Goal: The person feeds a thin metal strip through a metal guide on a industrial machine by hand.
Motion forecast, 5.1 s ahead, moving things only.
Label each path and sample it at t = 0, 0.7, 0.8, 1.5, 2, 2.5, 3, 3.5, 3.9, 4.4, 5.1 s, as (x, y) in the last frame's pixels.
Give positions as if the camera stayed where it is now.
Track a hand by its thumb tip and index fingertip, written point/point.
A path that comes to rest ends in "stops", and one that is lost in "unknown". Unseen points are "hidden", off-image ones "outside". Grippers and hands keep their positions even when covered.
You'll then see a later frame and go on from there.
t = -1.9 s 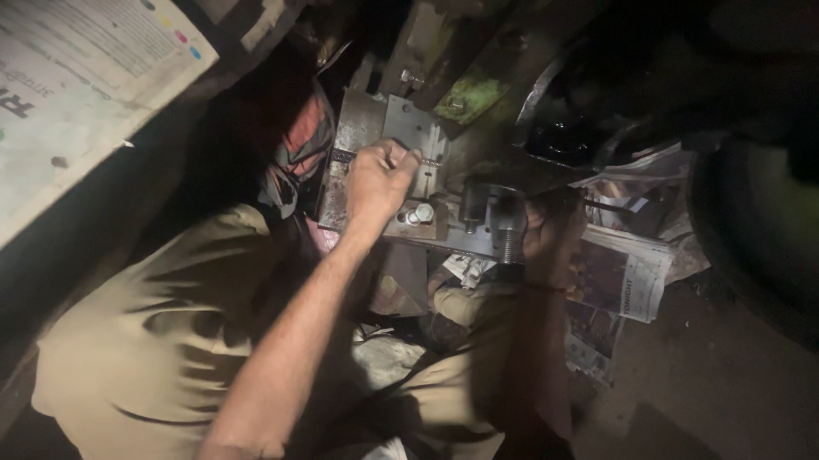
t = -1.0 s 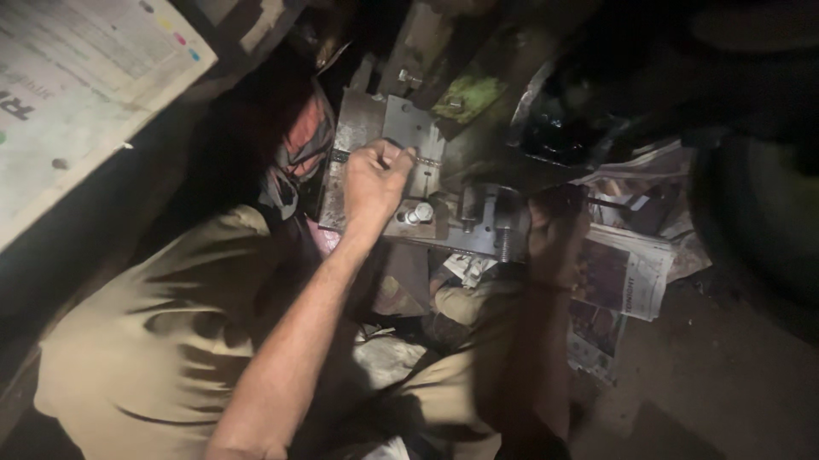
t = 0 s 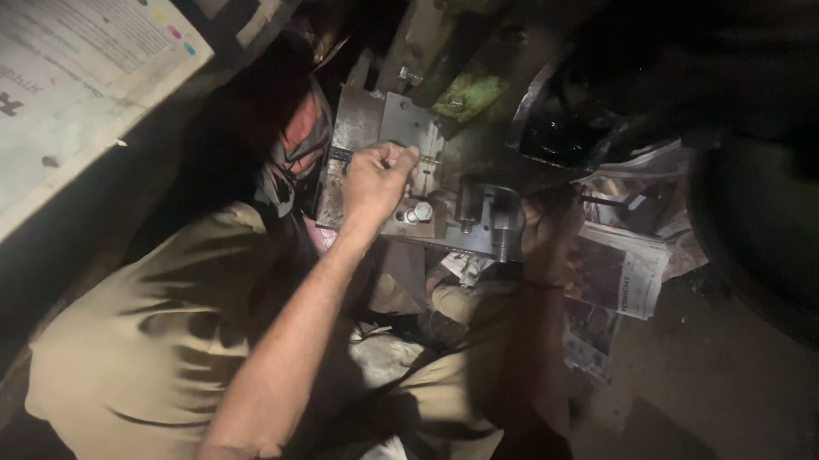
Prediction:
right hand: (578, 178)/(558, 172) (580, 181)/(562, 170) (583, 188)/(564, 173) (578, 184)/(562, 169) (575, 184)/(557, 175) (573, 182)/(559, 174) (579, 184)/(556, 177) (559, 186)/(568, 171) (579, 184)/(563, 178) (572, 183)/(558, 175) (572, 183)/(557, 171)

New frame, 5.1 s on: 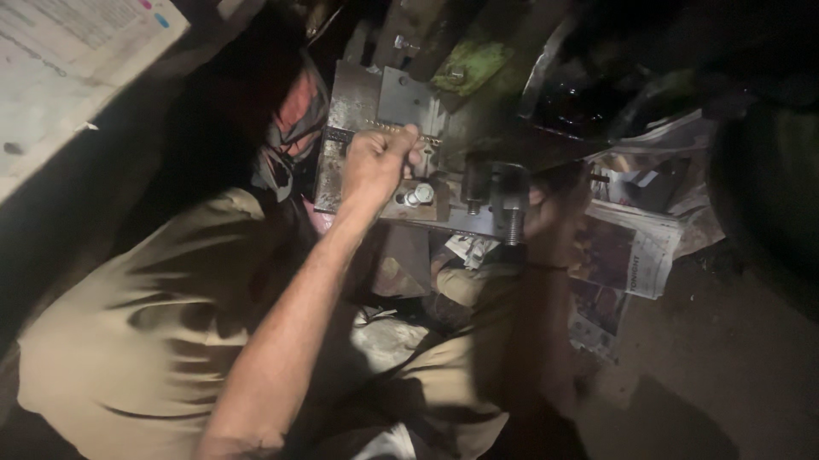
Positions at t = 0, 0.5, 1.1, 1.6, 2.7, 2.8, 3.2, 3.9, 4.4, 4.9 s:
right hand: (581, 158)/(565, 146) (591, 161)/(573, 147) (593, 163)/(565, 154) (584, 158)/(566, 151) (586, 158)/(562, 148) (587, 156)/(564, 146) (582, 158)/(559, 143) (585, 161)/(569, 149) (534, 173)/(552, 153) (527, 170)/(551, 154)

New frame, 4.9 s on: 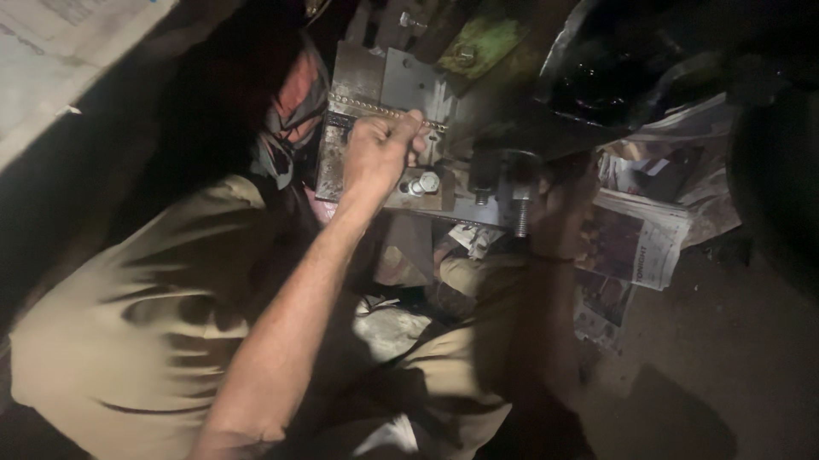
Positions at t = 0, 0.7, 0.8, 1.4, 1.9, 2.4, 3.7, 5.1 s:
perforated brass strip: (433, 124) (431, 123) (430, 123) (427, 125) (425, 124) (425, 121) (430, 121) (400, 115)
right hand: (536, 157)/(562, 141) (548, 153)/(557, 139) (544, 156)/(558, 138) (569, 143)/(556, 135) (538, 159)/(557, 133) (536, 160)/(553, 137) (562, 158)/(559, 144) (546, 168)/(542, 156)

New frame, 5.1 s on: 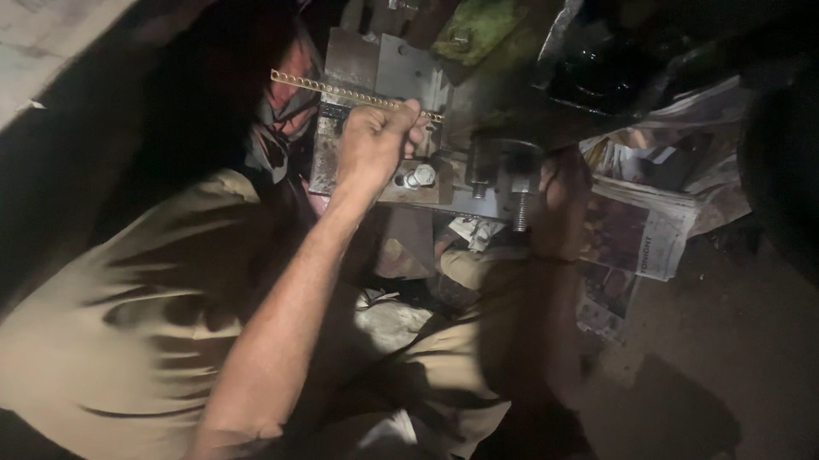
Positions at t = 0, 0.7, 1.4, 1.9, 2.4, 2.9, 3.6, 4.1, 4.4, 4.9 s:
perforated brass strip: (399, 106) (394, 102) (397, 101) (393, 102) (389, 102) (387, 99) (385, 97) (381, 99) (381, 96) (376, 93)
right hand: (549, 160)/(545, 147) (546, 151)/(545, 142) (560, 159)/(568, 144) (566, 145)/(553, 141) (543, 150)/(543, 139) (535, 158)/(552, 128) (552, 139)/(544, 147) (544, 141)/(539, 141) (536, 146)/(538, 133) (537, 150)/(537, 135)

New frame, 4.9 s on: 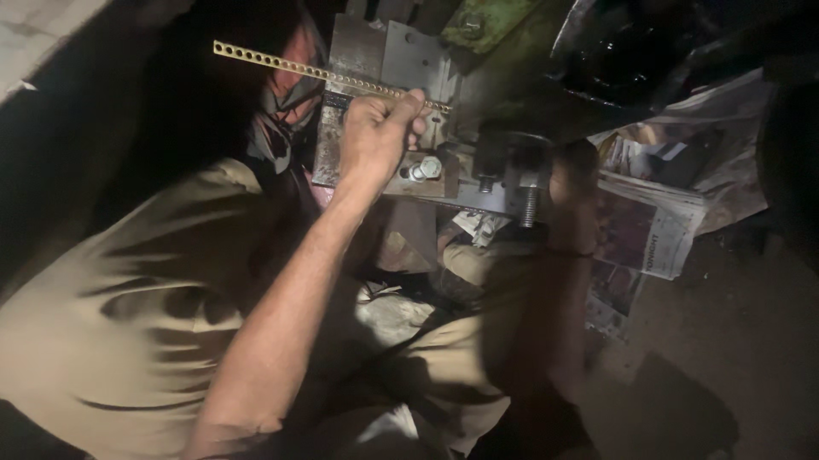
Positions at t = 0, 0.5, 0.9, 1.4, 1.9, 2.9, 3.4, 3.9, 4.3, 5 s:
perforated brass strip: (379, 88) (376, 82) (363, 86) (363, 73) (353, 72) (330, 73) (339, 61) (340, 65) (331, 65) (272, 52)
left hand: (419, 93)/(428, 117) (422, 88)/(430, 116) (429, 89)/(436, 112) (433, 82)/(441, 103) (432, 82)/(438, 105) (435, 86)/(440, 106) (437, 93)/(436, 101) (427, 88)/(429, 96) (432, 90)/(432, 98) (401, 77)/(407, 101)
right hand: (542, 145)/(543, 130) (560, 143)/(551, 132) (565, 141)/(551, 140) (544, 132)/(547, 134) (544, 121)/(540, 128) (532, 129)/(529, 128) (623, 217)/(619, 219) (543, 253)/(552, 245) (546, 241)/(553, 240) (595, 323)/(593, 305)

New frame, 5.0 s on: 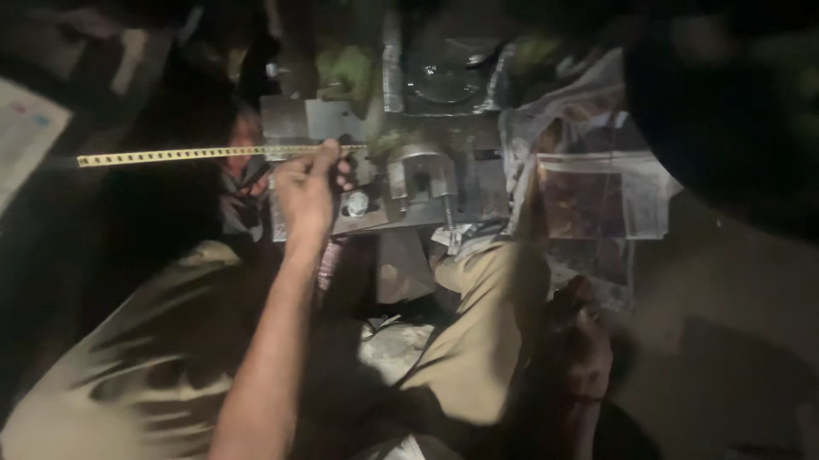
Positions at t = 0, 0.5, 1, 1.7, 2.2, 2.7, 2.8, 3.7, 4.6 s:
left hand: (333, 141)/(345, 158) (323, 143)/(339, 159) (319, 144)/(334, 161) (314, 147)/(332, 161) (307, 144)/(324, 164) (307, 147)/(324, 162) (300, 145)/(316, 168) (294, 144)/(299, 160) (251, 147)/(267, 154)
right hand: (585, 309)/(577, 292) (557, 173)/(567, 168) (565, 202)/(558, 179) (555, 186)/(556, 186) (561, 199)/(552, 172) (554, 188)/(550, 172) (554, 185)/(549, 172) (547, 177)/(544, 178) (548, 175)/(547, 179)

